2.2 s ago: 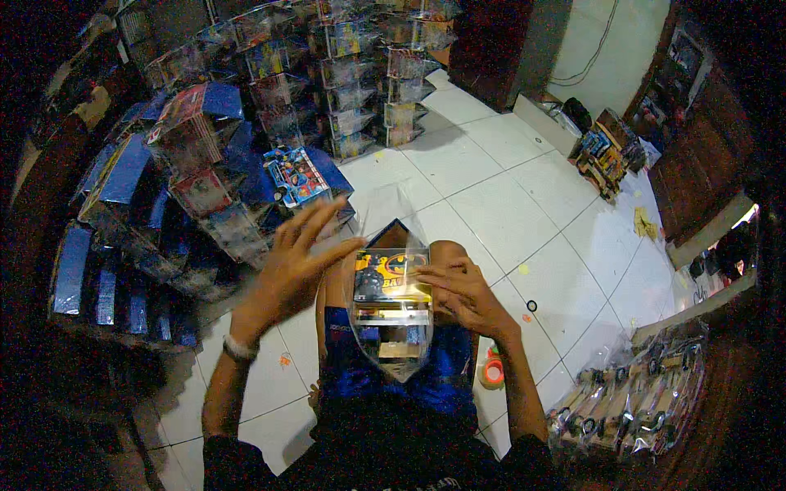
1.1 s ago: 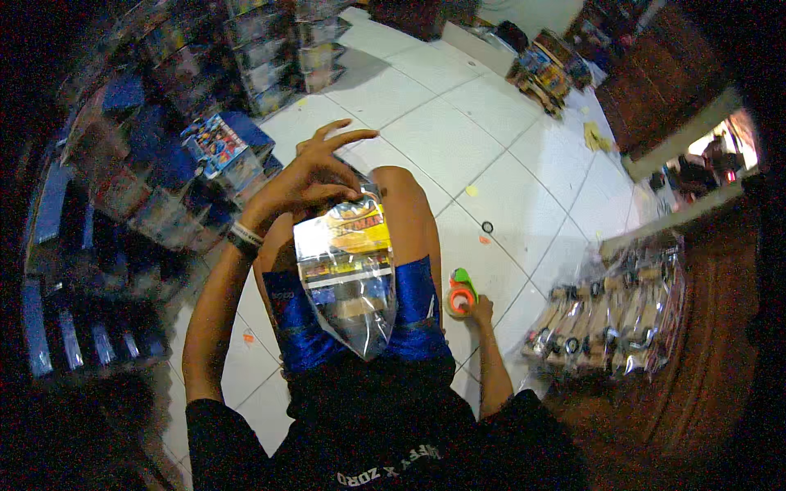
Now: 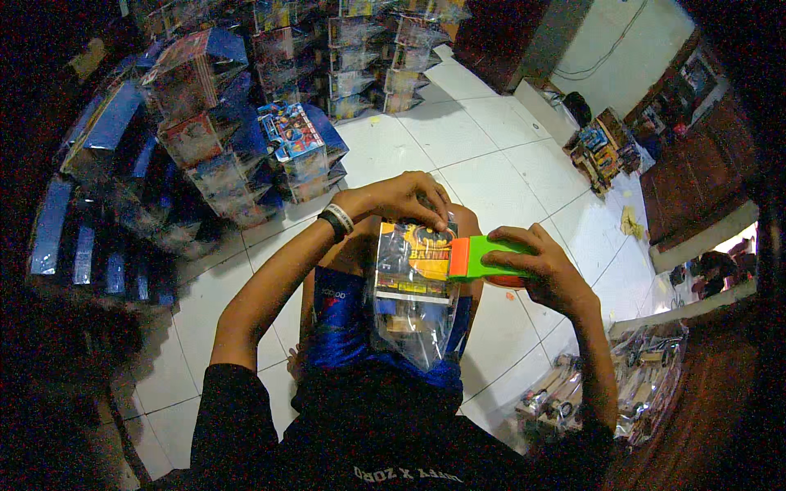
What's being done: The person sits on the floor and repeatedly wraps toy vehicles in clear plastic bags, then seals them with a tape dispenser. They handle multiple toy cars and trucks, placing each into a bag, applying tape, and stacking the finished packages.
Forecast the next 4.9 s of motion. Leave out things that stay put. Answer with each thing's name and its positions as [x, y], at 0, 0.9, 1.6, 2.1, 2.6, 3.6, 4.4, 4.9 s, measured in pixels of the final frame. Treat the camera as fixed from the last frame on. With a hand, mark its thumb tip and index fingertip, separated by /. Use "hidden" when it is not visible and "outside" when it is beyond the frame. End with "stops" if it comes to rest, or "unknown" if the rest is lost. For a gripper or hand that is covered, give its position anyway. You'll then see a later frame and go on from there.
Batman toy truck in clear plastic bag: [414, 280] [408, 280] [396, 272] [397, 282] [426, 270] [431, 259] [411, 269] [434, 251]
green and orange tape dispenser: [491, 260] [495, 223] [522, 264] [518, 316] [480, 341] [492, 347] stops
left hand: [438, 232]/[444, 225] [428, 218]/[445, 215] [393, 216]/[404, 222] [429, 282]/[441, 276] [432, 249]/[453, 220] [418, 320]/[428, 297] [413, 358]/[418, 346] [396, 310]/[373, 278]
right hand: [501, 279]/[487, 258] [512, 242]/[492, 208] [530, 279]/[521, 259] [475, 328]/[467, 314] [485, 344]/[492, 335] [462, 313]/[468, 266] [415, 338]/[402, 300] [546, 214]/[518, 222]

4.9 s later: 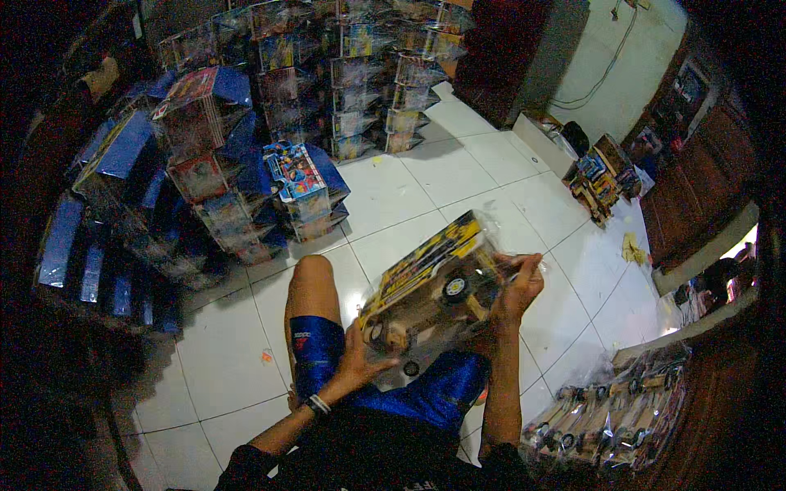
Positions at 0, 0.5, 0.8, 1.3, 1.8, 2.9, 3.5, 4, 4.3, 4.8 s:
Batman toy truck in clear plastic bag: [430, 292] [407, 268] [402, 277] [397, 280] [402, 280] [408, 281] [400, 278] [410, 265] [406, 269] [407, 283]
green and orange tape dispenser: [483, 395] [483, 395] [483, 395] [483, 395] [483, 395] [435, 222] [410, 240] [385, 355] [452, 299] [446, 224]
left hand: [394, 348]/[371, 318] [342, 246]/[333, 245] [336, 255]/[326, 253] [358, 271]/[351, 250] [385, 281]/[392, 274] [402, 281]/[406, 275] [395, 271]/[393, 239] [407, 252]/[404, 227] [400, 260]/[394, 248] [408, 280]/[401, 266]
right hand: [539, 251]/[511, 261] [508, 241]/[494, 252] [510, 252]/[520, 259] [401, 278]/[400, 269] [472, 297]/[475, 292] [437, 214]/[444, 205] [408, 230]/[418, 223] [379, 355]/[386, 347] [464, 302]/[463, 285] [458, 216]/[449, 209]

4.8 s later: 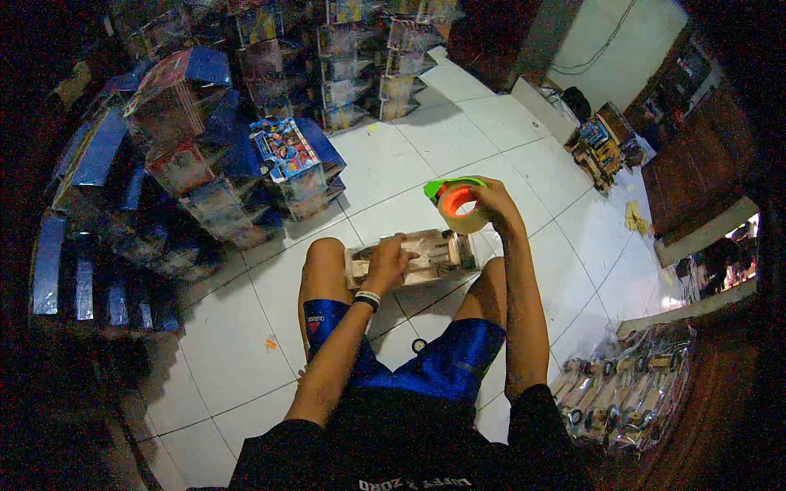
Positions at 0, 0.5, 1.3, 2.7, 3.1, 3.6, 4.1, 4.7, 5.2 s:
Batman toy truck in clear plastic bag: [411, 259] [411, 266] [414, 265] [413, 260] [414, 260] [417, 247] [483, 231] [410, 297] [385, 308]
green and orange tape dispenser: [458, 204] [423, 221] [426, 257] [418, 313] [437, 332] [508, 351] [514, 360] stops
left hand: [413, 255]/[404, 242] [418, 261]/[404, 246] [414, 242]/[409, 247] [421, 289]/[436, 238] [422, 285]/[438, 237] [418, 277]/[425, 216] [448, 318]/[411, 235] [412, 410]/[427, 364] [450, 455]/[428, 433]
right hand: [465, 189]/[454, 181] [417, 202]/[426, 198] [426, 257]/[435, 239] [410, 330]/[421, 302] [441, 339]/[443, 319] [506, 352]/[516, 349] [465, 280]/[471, 256] [472, 283]/[466, 266] [409, 390]/[383, 364]

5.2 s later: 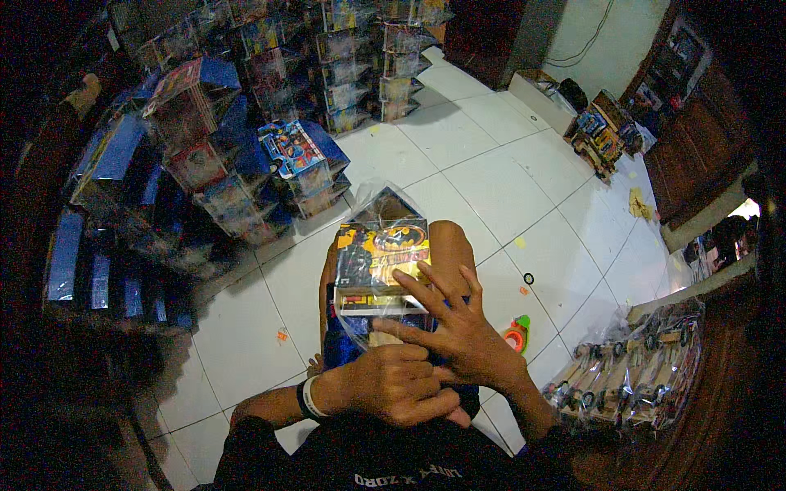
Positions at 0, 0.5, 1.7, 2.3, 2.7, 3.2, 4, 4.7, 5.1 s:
Batman toy truck in clear plastic bag: [383, 273] [422, 269] [434, 252] [442, 266] [452, 270] [455, 266] [455, 253] [443, 254] [431, 259]
green and orange tape dispenser: [516, 335] hidden [515, 340] [543, 187] [393, 218] [523, 221] [530, 272] [559, 235] [593, 307]
left hand: [452, 420]/[427, 395] [403, 294]/[434, 282] [410, 201]/[441, 210] [455, 192]/[476, 214] [391, 171]/[426, 183] [446, 183]/[460, 205] [464, 273]/[492, 251] [469, 283]/[481, 264] [455, 287]/[482, 251]
right hand: [410, 357]/[383, 328] [446, 358]/[451, 336] [514, 343]/[515, 351] [559, 199]/[550, 173] [382, 177]/[351, 167] [557, 242]/[526, 208] [551, 279]/[534, 267] [497, 275]/[486, 264] [591, 302]/[582, 293]

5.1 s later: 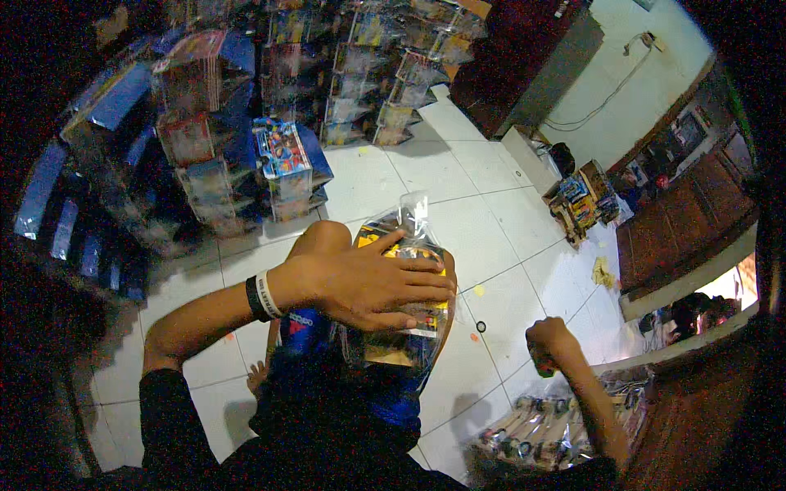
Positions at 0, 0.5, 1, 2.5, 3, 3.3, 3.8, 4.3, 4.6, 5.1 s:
Batman toy truck in clear plastic bag: [399, 295] [362, 265] [362, 284] [384, 353] [379, 346] [360, 345] [348, 347] [353, 338] [366, 326] [363, 320]
green and orange tape dispenser: [543, 363] [456, 359] [440, 364] [456, 350] stops
left hand: [417, 326]/[449, 296] [430, 315]/[408, 286] [406, 202]/[396, 193] [329, 290]/[339, 296] [343, 285]/[341, 294] [383, 269]/[374, 275] [362, 268]/[364, 267] [359, 278]/[354, 290] [376, 303]/[373, 287] [367, 308]/[355, 298]
right hand: [541, 359]/[534, 349] [462, 359]/[466, 350] [456, 358]/[466, 357] [454, 387]/[442, 356] [428, 385]/[423, 353] [378, 374]/[384, 355] [361, 378]/[366, 357] [374, 280]/[376, 278] [376, 265]/[372, 260] [376, 271]/[375, 263]

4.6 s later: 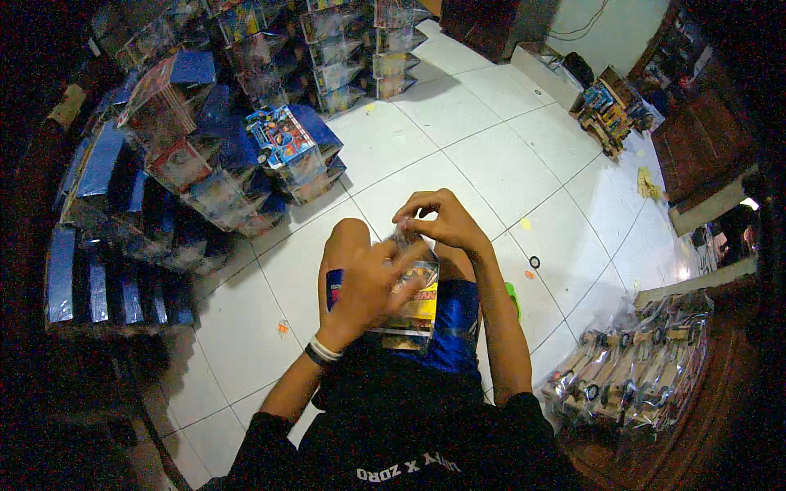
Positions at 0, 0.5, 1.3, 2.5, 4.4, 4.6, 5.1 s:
Batman toy truck in clear plastic bag: [405, 295] [400, 289] [407, 304] [409, 294] [409, 308] [417, 309] [410, 310]
green and orange tape dispenser: [511, 301] [511, 301] [511, 301] [511, 301] [383, 275] [325, 292] [351, 295]
left hand: [411, 269]/[404, 252] [402, 276]/[388, 268] [409, 309]/[415, 289] [402, 306]/[403, 275] [439, 353]/[428, 307] [444, 351]/[429, 309] [440, 348]/[424, 312]
right hand: [402, 227]/[397, 223] [403, 234]/[400, 226] [451, 299]/[443, 285] [421, 324]/[414, 296] [428, 245]/[410, 224] [374, 274]/[351, 260] [390, 301]/[365, 282]

